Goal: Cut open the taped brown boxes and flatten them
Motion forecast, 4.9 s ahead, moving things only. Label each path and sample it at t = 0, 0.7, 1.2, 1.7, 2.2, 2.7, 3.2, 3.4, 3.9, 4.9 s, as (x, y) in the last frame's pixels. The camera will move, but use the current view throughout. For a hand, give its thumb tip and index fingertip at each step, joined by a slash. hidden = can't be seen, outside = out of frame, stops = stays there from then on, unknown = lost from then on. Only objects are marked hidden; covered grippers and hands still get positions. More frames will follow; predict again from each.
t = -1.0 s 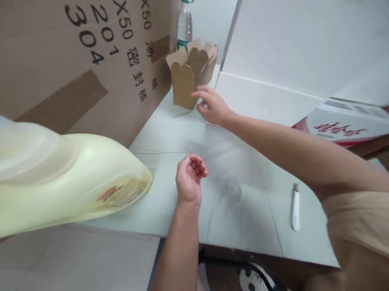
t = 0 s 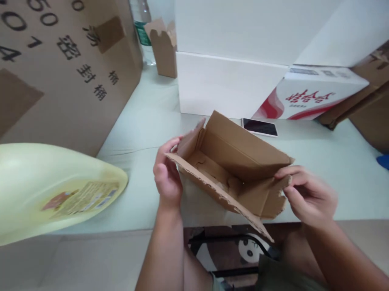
small brown taped cardboard box: (230, 171) (254, 173) (279, 184) (299, 191) (307, 192) (300, 188) (303, 191) (301, 189) (303, 190) (306, 192)
left hand: (156, 158)/(174, 143) (222, 148)/(214, 141) (260, 162)/(242, 150) (290, 175)/(265, 157) (315, 188)/(287, 174) (295, 184)/(292, 177) (297, 188)/(295, 184) (297, 186)/(296, 184) (308, 192)/(298, 185) (314, 198)/(303, 186)
right hand: (277, 181)/(282, 191) (309, 190)/(288, 179) (322, 190)/(318, 195) (346, 199)/(339, 200) (351, 201)/(339, 200) (353, 203)/(334, 199) (365, 205)/(332, 191) (359, 206)/(329, 190) (356, 207)/(330, 191) (362, 207)/(329, 191)

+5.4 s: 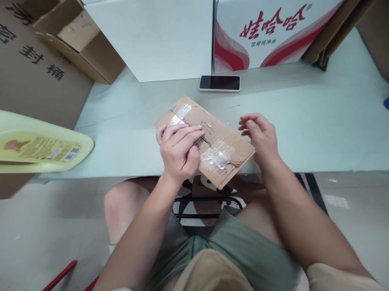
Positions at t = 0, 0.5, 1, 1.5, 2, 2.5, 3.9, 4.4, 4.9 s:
white utility knife: hidden hidden (233, 125) (314, 140) (283, 183) (268, 184) hidden (301, 194) (287, 194)
right hand: (244, 122)/(237, 122) (223, 141)/(219, 136) (237, 132)/(234, 124) (307, 143)/(301, 129) (262, 176)/(253, 174) (250, 175)/(243, 179) unknown

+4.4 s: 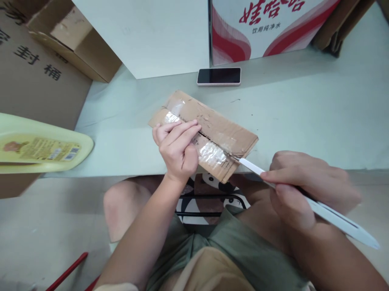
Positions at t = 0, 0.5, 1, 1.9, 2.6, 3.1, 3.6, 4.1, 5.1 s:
white utility knife: (304, 200) (286, 201) (281, 199) (280, 185) (280, 185) (280, 185) (293, 197) (302, 207) (266, 140)
left hand: (188, 141)/(204, 130) (187, 141)/(204, 129) (187, 141)/(205, 129) (188, 140)/(204, 129) (188, 141)/(204, 130) (188, 141)/(202, 129) (187, 141)/(203, 129) (186, 143)/(197, 126) (209, 159)/(191, 129)
right hand: (269, 179)/(262, 186) (263, 185)/(256, 193) (259, 186)/(253, 193) (260, 177)/(257, 187) (261, 178)/(255, 185) (263, 177)/(256, 185) (267, 184)/(261, 192) (273, 192)/(263, 196) (232, 161)/(244, 140)

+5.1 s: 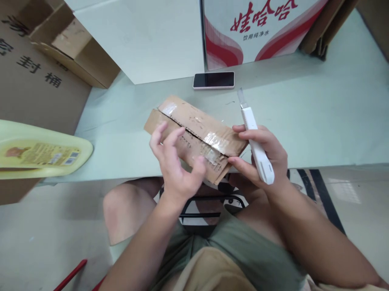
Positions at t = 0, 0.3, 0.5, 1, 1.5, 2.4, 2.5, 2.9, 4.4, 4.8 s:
small brown taped cardboard box: (196, 137) (198, 137) (199, 137) (196, 137) (178, 129) (178, 128) (177, 130) (171, 134) (190, 143) (193, 143)
white utility knife: (256, 139) (258, 141) (258, 142) (261, 142) (263, 130) (230, 129) stops
left hand: (204, 158)/(187, 131) (228, 173)/(203, 135) (225, 172)/(202, 136) (212, 172)/(190, 139) (154, 150)/(144, 128) (158, 149)/(150, 142) (163, 151)/(153, 143) (137, 148)/(151, 143) (166, 152)/(159, 135) (173, 159)/(181, 144)
right hand: (226, 160)/(235, 140) (235, 154)/(239, 144) (241, 151)/(238, 145) (240, 146)/(239, 144) (243, 135)/(239, 128) (219, 149)/(211, 131) (218, 151)/(212, 126) (208, 172)/(209, 125) (216, 177)/(202, 154) (222, 141)/(222, 132)

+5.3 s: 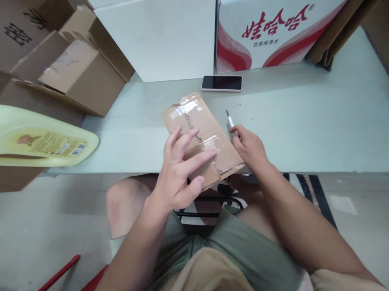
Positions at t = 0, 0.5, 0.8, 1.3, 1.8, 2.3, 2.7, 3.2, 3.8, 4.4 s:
small brown taped cardboard box: (202, 141) (203, 140) (206, 140) (206, 142) (207, 142) (206, 143) (206, 141) (205, 135) (202, 130) (204, 131)
white utility knife: (233, 128) (252, 126) (292, 164) (279, 154) (269, 163) (280, 164) (278, 145) (267, 144) (244, 149) (245, 151)
left hand: (206, 177)/(214, 156) (206, 174)/(208, 162) (205, 168)/(200, 147) (196, 166)/(198, 156) (198, 169)/(197, 158) (197, 168)/(198, 158) (223, 185)/(203, 152) (215, 177)/(187, 147) (201, 168)/(186, 160) unknown
right hand: (236, 139)/(229, 134) (245, 128)/(246, 129) (282, 165)/(268, 157) (252, 150)/(254, 149) (247, 155)/(245, 163) (263, 153)/(255, 164) (279, 134)/(265, 140) (267, 149)/(254, 136) (236, 164)/(225, 145) (238, 163)/(226, 147)

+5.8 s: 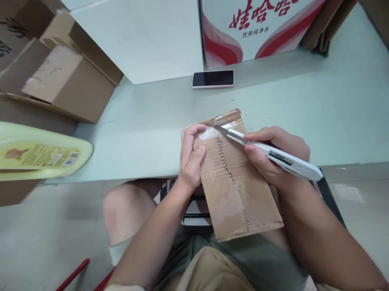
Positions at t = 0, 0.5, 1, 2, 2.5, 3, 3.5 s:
small brown taped cardboard box: (232, 174) (233, 174) (233, 175) (211, 160) (154, 123) (161, 118) (160, 129)
white utility knife: (269, 153) (267, 154) (287, 157) (245, 129) (225, 128) (217, 123) (207, 115)
right hand: (243, 145)/(241, 144) (241, 145)/(240, 146) (253, 142)/(250, 153) (234, 135)/(236, 118) (227, 140)/(221, 121) (201, 117)/(212, 109) (182, 138)/(195, 114)

